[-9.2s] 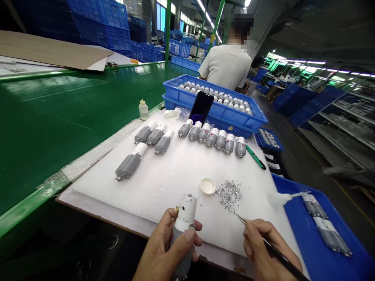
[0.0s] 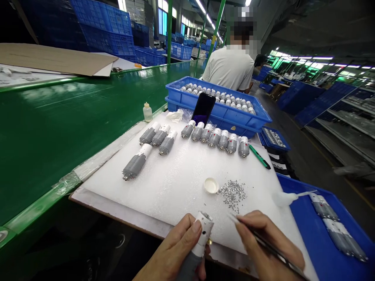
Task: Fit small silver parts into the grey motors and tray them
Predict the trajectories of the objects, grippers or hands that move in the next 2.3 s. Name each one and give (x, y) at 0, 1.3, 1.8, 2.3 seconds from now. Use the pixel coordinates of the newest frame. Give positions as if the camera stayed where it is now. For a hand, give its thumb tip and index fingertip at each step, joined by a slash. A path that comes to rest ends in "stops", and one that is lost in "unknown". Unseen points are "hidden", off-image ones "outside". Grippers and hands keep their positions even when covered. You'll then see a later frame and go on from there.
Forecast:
grey and white motor: (196, 248) (187, 240) (186, 240) (182, 234)
left hand: (204, 219)/(206, 242) (207, 226)/(204, 238) (205, 225)/(200, 236) (196, 211)/(201, 229)

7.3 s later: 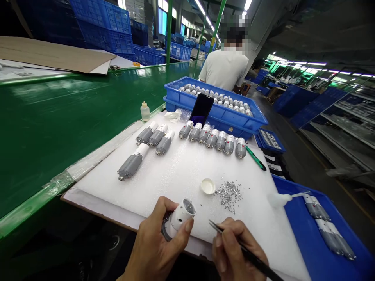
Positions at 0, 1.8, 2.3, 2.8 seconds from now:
grey and white motor: (178, 219) (184, 237) (181, 237) (180, 234)
left hand: (187, 214)/(178, 217) (202, 216)/(202, 223) (201, 215)/(200, 219) (196, 209)/(196, 214)

